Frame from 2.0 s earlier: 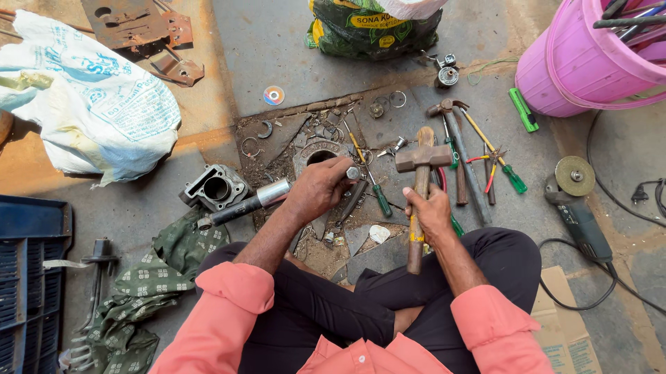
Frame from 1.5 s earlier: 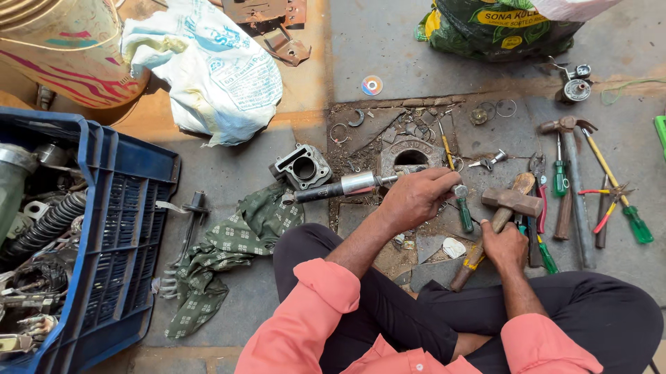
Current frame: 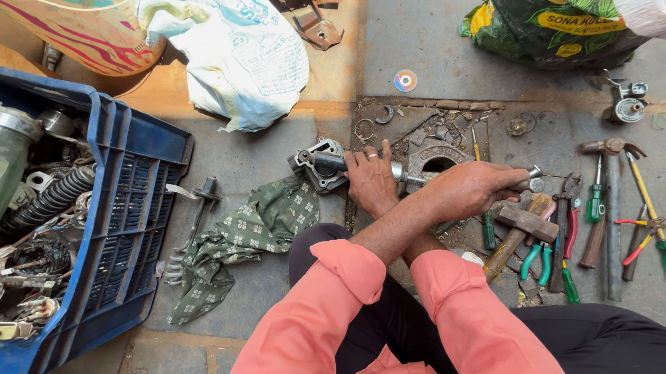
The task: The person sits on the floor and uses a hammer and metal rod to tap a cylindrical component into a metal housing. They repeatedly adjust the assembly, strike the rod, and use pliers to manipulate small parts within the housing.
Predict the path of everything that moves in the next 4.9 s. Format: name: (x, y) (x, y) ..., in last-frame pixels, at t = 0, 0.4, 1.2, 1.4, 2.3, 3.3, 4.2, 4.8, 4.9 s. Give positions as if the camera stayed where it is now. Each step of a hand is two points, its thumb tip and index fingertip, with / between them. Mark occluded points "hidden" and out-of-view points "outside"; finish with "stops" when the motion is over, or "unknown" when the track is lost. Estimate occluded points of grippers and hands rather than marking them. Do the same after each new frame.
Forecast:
long steel bolt rod: (523, 186) (518, 189) (494, 189) (486, 182) (509, 201) (545, 244) (482, 213) stops
shock absorber with chrome sleeve: (373, 169) (382, 170) (411, 205) (411, 205) (411, 205) (390, 220) (383, 213) (389, 179) (388, 182)
grey engine cylinder block: (324, 166) (324, 166) (324, 166) (324, 166) (335, 182) (329, 187) stops
left hand: (518, 201)/(531, 180) (511, 201)/(527, 177) (504, 200)/(509, 184) (468, 192)/(472, 157) (347, 210)/(322, 165) (400, 213)/(403, 199) (409, 208)/(409, 202) (424, 189)/(432, 179) (421, 189)/(430, 177)
right hand: (348, 173)/(350, 153) (349, 175)/(349, 149) (477, 199)/(483, 178) (469, 182)/(472, 177) (481, 195)/(482, 189) (525, 230)/(524, 225) (463, 199)/(466, 200) (473, 189)/(472, 195) (471, 188)/(471, 194)

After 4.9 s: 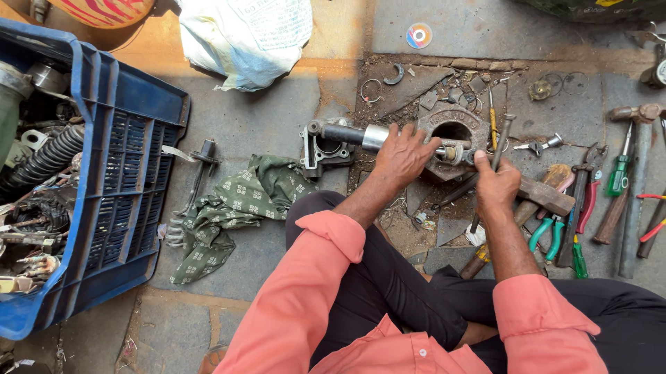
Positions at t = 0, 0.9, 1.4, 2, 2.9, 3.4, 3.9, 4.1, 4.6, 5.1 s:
small sledgehammer with wooden handle: (528, 209) (528, 209) (528, 209) (528, 209) (528, 209) (528, 209) (528, 209) (551, 217) (543, 211) outside
long steel bolt rod: (492, 171) (484, 142) (478, 137) (484, 147) (512, 163) (548, 114) (543, 100) (543, 99) (545, 106) (538, 121)
shock absorber with chrome sleeve: (387, 140) (385, 139) (379, 143) (386, 144) (385, 135) (403, 141) stops
left hand: (425, 148)/(435, 136) (333, 152)/(341, 134) (327, 146)/(331, 133) (330, 155)/(329, 130) (336, 153)/(332, 114) (539, 126)/(554, 79) (549, 117)/(549, 103) (540, 116)/(545, 103) (529, 126)/(529, 116) (523, 132)/(529, 126)
right hand: (480, 148)/(480, 155) (473, 149)/(486, 153) (471, 149)/(482, 153) (473, 150)/(477, 158) (510, 156)/(505, 147) (521, 121)/(529, 109) (512, 140)/(521, 129) (529, 191)/(559, 188) (513, 200)/(514, 200) (654, 215)/outside

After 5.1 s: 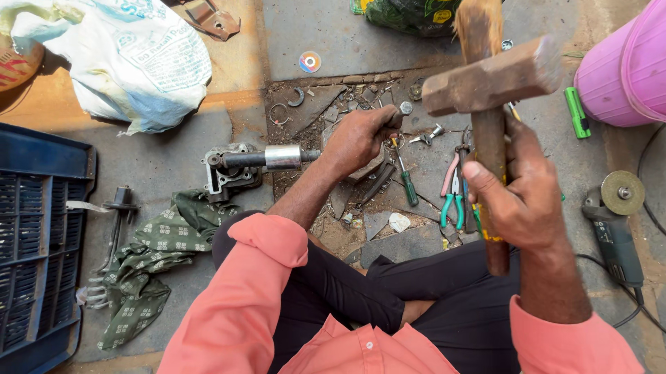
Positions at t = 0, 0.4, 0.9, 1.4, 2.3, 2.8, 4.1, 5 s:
small sledgehammer with wooden handle: (489, 130) (471, 122) (472, 113) (443, 124) (459, 127) (471, 160) (425, 158) (454, 180)
long steel bolt rod: (396, 117) (387, 116) (392, 119) (386, 121) (379, 117) (388, 113) (356, 131) (386, 211)
left hand: (389, 128)/(391, 122) (387, 127)/(388, 121) (381, 133)/(385, 123) (383, 128)/(396, 109) (371, 125)/(376, 118) (382, 121)/(385, 111) (365, 153)/(363, 143) (371, 198)/(367, 197)
right hand: (474, 165)/(486, 129) (459, 152)/(478, 99) (447, 146)/(465, 90) (438, 150)/(456, 93) (446, 161)/(461, 118) (456, 184)/(471, 143) (427, 197)/(436, 159) (440, 181)/(448, 182)

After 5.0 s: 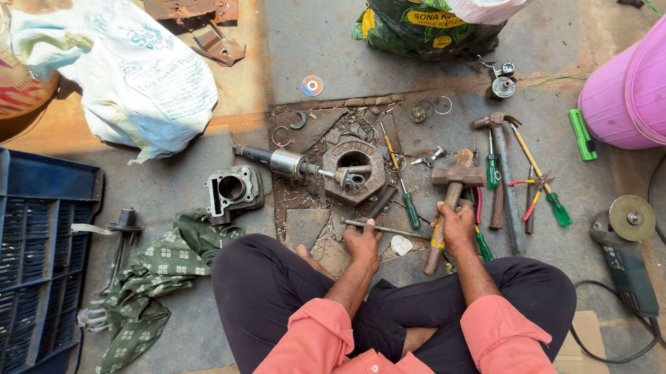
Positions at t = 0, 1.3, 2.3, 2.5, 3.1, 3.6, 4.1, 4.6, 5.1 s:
small sledgehammer with wooden handle: (451, 199) (428, 201) stops
long steel bolt rod: (385, 230) (372, 223) stops
shock absorber with chrome sleeve: (291, 165) (283, 163) (272, 159) (271, 158) (285, 165) (310, 156) (315, 179) (321, 172) (315, 174)
long screwdriver with yellow shaft and green handle: (400, 175) (400, 175) (400, 175) (400, 175) (400, 175) (400, 175) (400, 175) (395, 175) (398, 204)
small metal bushing ring: (356, 181) (357, 185) (362, 178) (363, 178) (374, 172) (406, 148) (391, 140) stops
left hand: (371, 217)/(366, 215) (320, 183)/(322, 163) (337, 186)/(342, 161) (337, 183)/(338, 164) (305, 195)/(293, 151) (315, 176)/(301, 143) (305, 202)/(292, 172) (304, 201)/(286, 184) (300, 200)/(286, 182)
right hand: (437, 200)/(445, 201) (347, 187)/(360, 173) (354, 183)/(356, 163) (354, 184)/(358, 164) (370, 180)/(372, 159) (403, 161)/(407, 141) (397, 180)/(405, 173) (401, 211)/(411, 206) (414, 253)/(415, 226)

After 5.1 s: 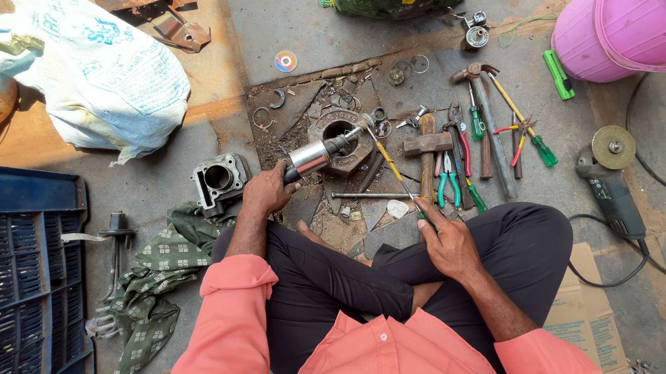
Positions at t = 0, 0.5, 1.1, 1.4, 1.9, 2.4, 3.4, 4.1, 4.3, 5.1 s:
shock absorber with chrome sleeve: (311, 158) (315, 156) (321, 149) (319, 148) (323, 151) (323, 149) (335, 138) (333, 142) (330, 135) (332, 143)
long screwdriver with yellow shaft and green handle: (399, 177) (398, 174) (421, 141) (433, 128) (429, 142) (445, 126) (424, 140) (441, 135) (446, 127) (471, 141)
left hand: (299, 187)/(283, 170) (301, 186)/(290, 165) (289, 180)/(291, 164) (286, 175)/(288, 163) (291, 180)/(292, 164) (293, 173)/(293, 159) (321, 166)/(303, 159) (297, 171)/(302, 161) (293, 164)/(297, 153) (297, 168)/(297, 157)
right hand: (421, 223)/(418, 196) (421, 213)/(415, 193) (443, 163)/(438, 145) (466, 147)/(455, 129) (452, 174)/(444, 154) (477, 145)/(466, 132) (440, 171)/(439, 155) (469, 160)/(468, 148) (478, 151)/(479, 142) (503, 191)/(493, 162)

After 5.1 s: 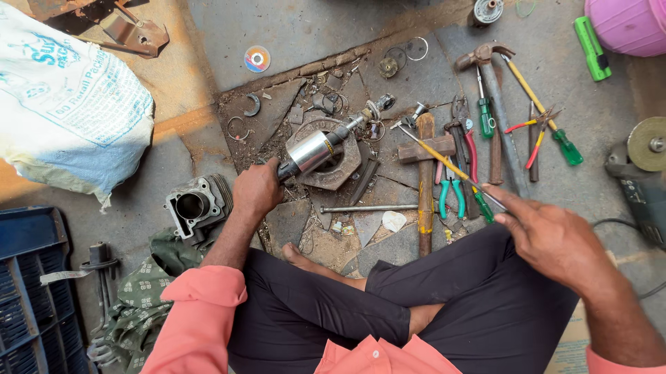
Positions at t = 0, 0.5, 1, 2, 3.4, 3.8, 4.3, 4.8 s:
shock absorber with chrome sleeve: (312, 152) (315, 146) (312, 145) (317, 145) (329, 206) (336, 202) (333, 196) (339, 192)
long screwdriver with yellow shaft and green handle: (456, 170) (401, 159) (412, 145) (410, 150) (439, 101) (446, 94) (416, 98) (422, 95)
left hand: (275, 183)/(275, 171) (272, 174)/(273, 169) (271, 178)/(271, 170) (274, 180)/(276, 166) (334, 232)/(331, 216) (338, 233)/(333, 218) (337, 229)/(334, 215) (336, 226)/(334, 211)
right hand: (496, 218)/(486, 183) (425, 201)/(417, 173) (439, 177)/(431, 151) (431, 184)/(422, 158) (371, 141)/(350, 120) (373, 135)/(361, 123) (357, 136)/(340, 131) (368, 134)/(362, 115)

